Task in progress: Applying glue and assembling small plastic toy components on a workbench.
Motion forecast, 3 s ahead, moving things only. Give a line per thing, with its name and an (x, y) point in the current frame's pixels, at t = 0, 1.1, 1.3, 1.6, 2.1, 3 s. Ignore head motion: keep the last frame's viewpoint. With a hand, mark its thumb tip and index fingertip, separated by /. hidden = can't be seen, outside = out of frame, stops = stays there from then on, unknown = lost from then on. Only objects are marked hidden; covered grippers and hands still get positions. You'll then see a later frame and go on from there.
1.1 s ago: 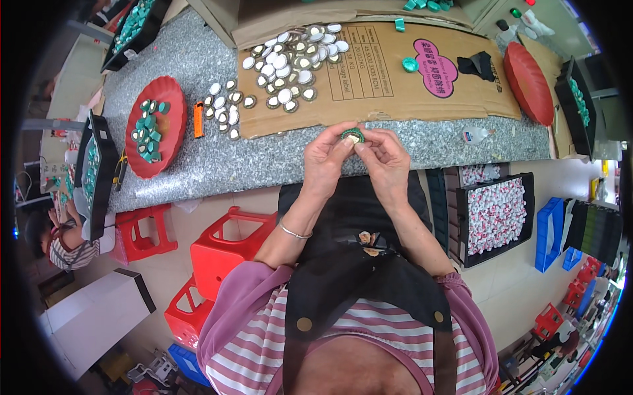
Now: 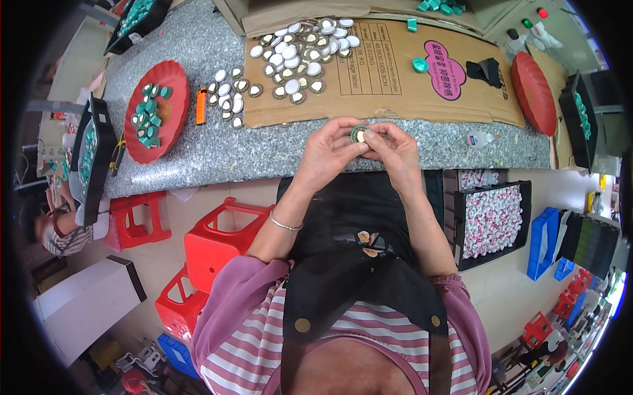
green cap with gold and white heart insert: (360, 135) (338, 131) (338, 130) (336, 129) (232, 107) hidden
left hand: (363, 144)/(363, 120) (329, 133)/(340, 114) (332, 138)/(336, 115) (331, 139)/(334, 115) (235, 111)/(231, 100) (418, 78)/(416, 60)
right hand: (367, 135)/(367, 132) (353, 148)/(350, 134) (351, 148)/(348, 132) (348, 149)/(345, 132) (468, 174)/(490, 170) (461, 146)/(471, 132)

